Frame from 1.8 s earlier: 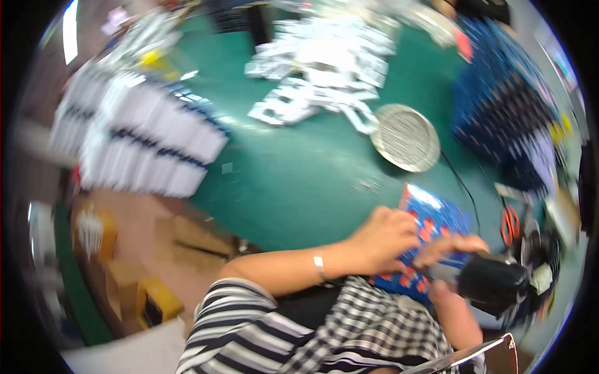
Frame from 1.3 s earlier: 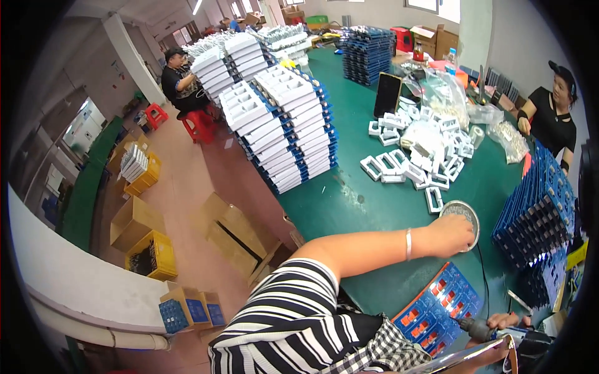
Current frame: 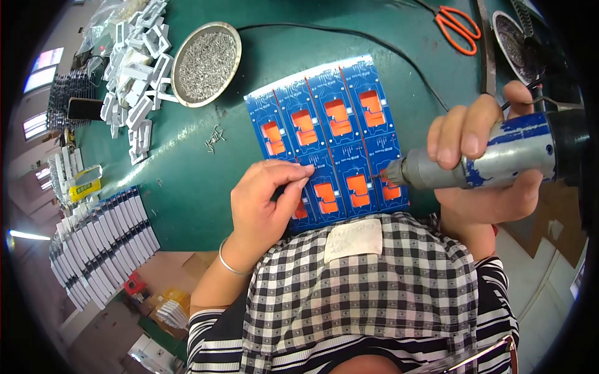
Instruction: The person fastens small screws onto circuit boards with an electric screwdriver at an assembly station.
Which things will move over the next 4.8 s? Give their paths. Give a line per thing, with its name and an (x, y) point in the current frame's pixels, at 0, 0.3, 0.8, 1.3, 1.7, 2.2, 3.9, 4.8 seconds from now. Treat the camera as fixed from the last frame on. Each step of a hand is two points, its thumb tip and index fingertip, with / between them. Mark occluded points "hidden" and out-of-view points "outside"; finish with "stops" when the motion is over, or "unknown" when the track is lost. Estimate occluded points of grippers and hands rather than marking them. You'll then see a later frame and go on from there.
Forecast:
blue, grey and black electric screwdriver: (510, 151) (502, 139) (509, 156) (512, 152) (518, 171) (491, 203) (528, 150) (519, 159)
small silver screw: hidden (324, 183) (331, 173) (332, 178) (338, 177) (340, 173) hidden hidden
left hand: (300, 179)/(301, 172) (315, 184)/(313, 178) (319, 175)/(318, 169) (322, 176)/(321, 171) (328, 177)/(327, 170) (330, 176)/(330, 166) (278, 118)/(280, 111) (333, 171)/(335, 164)
right hand: (545, 188)/(498, 65) (547, 172)/(498, 62) (548, 188)/(497, 64) (516, 198)/(472, 66) (492, 249)/(456, 66) (396, 283)/(418, 105) (537, 182)/(501, 79) (495, 199)/(470, 73)

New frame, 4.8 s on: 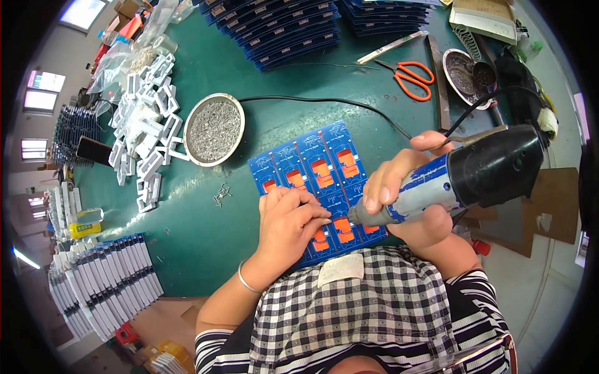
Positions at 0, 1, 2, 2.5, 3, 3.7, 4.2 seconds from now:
blue, grey and black electric screwdriver: (451, 180) (400, 198) (462, 164) (491, 178) (486, 178) (482, 180) (484, 174)
left hand: (322, 220)/(323, 214) (323, 220)/(317, 216) (230, 128)/(228, 123) (214, 138)/(212, 133) (334, 211)/(334, 205) (220, 142)/(215, 140) (326, 218)/(331, 211)
right hand: (432, 211)/(411, 128) (313, 246)/(309, 168) (463, 194)/(421, 101) (491, 203)/(462, 121) (474, 206)/(453, 126) (475, 205)/(456, 129) (475, 200)/(453, 128)

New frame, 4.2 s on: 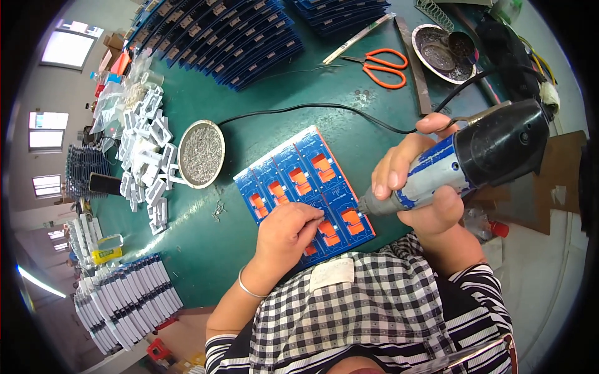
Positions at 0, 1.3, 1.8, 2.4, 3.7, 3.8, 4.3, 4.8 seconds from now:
blue, grey and black electric screwdriver: (459, 159) (412, 188) (319, 188) (458, 142) (436, 169) (431, 174) (269, 204) (345, 124)
left hand: (315, 222)/(318, 215) (323, 217)/(321, 212) (211, 165)/(208, 158) (223, 159)/(222, 155) (326, 210)/(326, 202) (327, 210)/(325, 203) (287, 201)/(273, 172) (209, 149)/(208, 147)
right hand: (446, 192)/(416, 112) (320, 247)/(311, 167) (292, 255)/(266, 184) (456, 179)/(415, 104) (345, 234)/(342, 141) (334, 233)/(329, 147) (289, 256)/(263, 185) (302, 214)/(291, 150)

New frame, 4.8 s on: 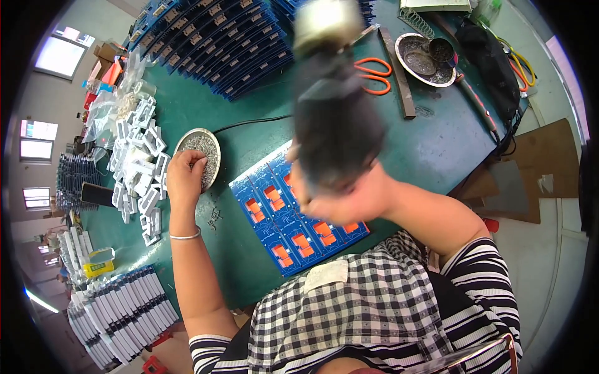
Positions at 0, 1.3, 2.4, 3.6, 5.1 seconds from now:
blue, grey and black electric screwdriver: (335, 126) (473, 156) (490, 189) (436, 261) (463, 214)
left hand: (201, 159)/(199, 158) (178, 166)/(177, 160) (348, 235)/(348, 228) (308, 215)/(304, 205) (340, 242)/(338, 237)
right hand: (299, 213)/(285, 153) (509, 172)/(458, 96) (500, 219)/(466, 133) (362, 298)/(345, 222) (435, 268)/(422, 171)

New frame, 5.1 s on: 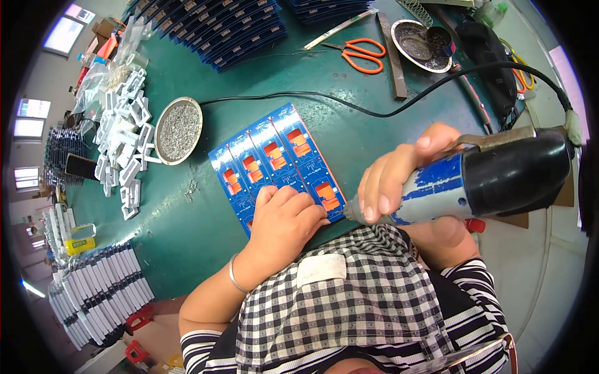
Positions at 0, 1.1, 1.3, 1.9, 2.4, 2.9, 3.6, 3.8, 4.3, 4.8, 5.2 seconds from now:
blue, grey and black electric screwdriver: (463, 182) (390, 252) (352, 259) (459, 154) (468, 189) (439, 206) (375, 245) (390, 211) (439, 165) (432, 193) (432, 203)
left hand: (323, 221)/(320, 216) (212, 140)/(208, 131) (183, 127)/(183, 123) (213, 148)/(214, 146) (313, 224)/(318, 216) (315, 223)/(316, 213) (190, 134)/(187, 123) (194, 131)/(192, 124) (189, 140)/(185, 136) (292, 233)/(291, 228) (301, 233)/(299, 226)
right hand: (430, 245)/(418, 132) (325, 296)/(296, 201) (298, 288)/(272, 212) (467, 189)/(419, 99) (435, 251)/(415, 133) (362, 277)/(344, 173) (309, 291)/(276, 199) (320, 273)/(287, 185) (449, 214)/(399, 112) (430, 246)/(382, 134) (408, 270)/(373, 168)

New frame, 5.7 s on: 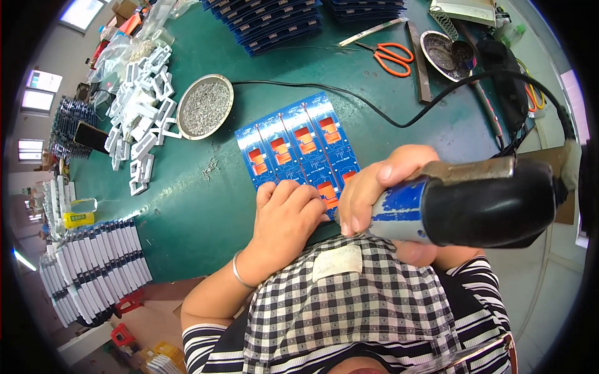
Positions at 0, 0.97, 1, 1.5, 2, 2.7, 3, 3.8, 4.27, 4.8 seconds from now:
blue, grey and black electric screwdriver: (454, 206) (395, 216) (393, 211) (427, 158) (443, 177) (420, 210) (399, 214) (367, 226) (407, 163) (413, 180)
left hand: (320, 217)/(318, 210) (209, 114)/(207, 111) (210, 111)/(208, 109) (200, 109)/(200, 105) (313, 224)/(313, 218) (318, 220)/(314, 212) (313, 221)/(311, 213) (226, 131)/(224, 122) (214, 105)/(210, 103) (282, 217)/(283, 210)
right hand: (403, 280)/(382, 174) (318, 253)/(306, 186) (317, 254)/(304, 180) (423, 215)/(380, 110) (419, 244)/(388, 127) (346, 271)/(341, 146) (340, 267)/(331, 157) (303, 279)/(286, 191) (401, 213)/(362, 105) (402, 247)/(364, 121)

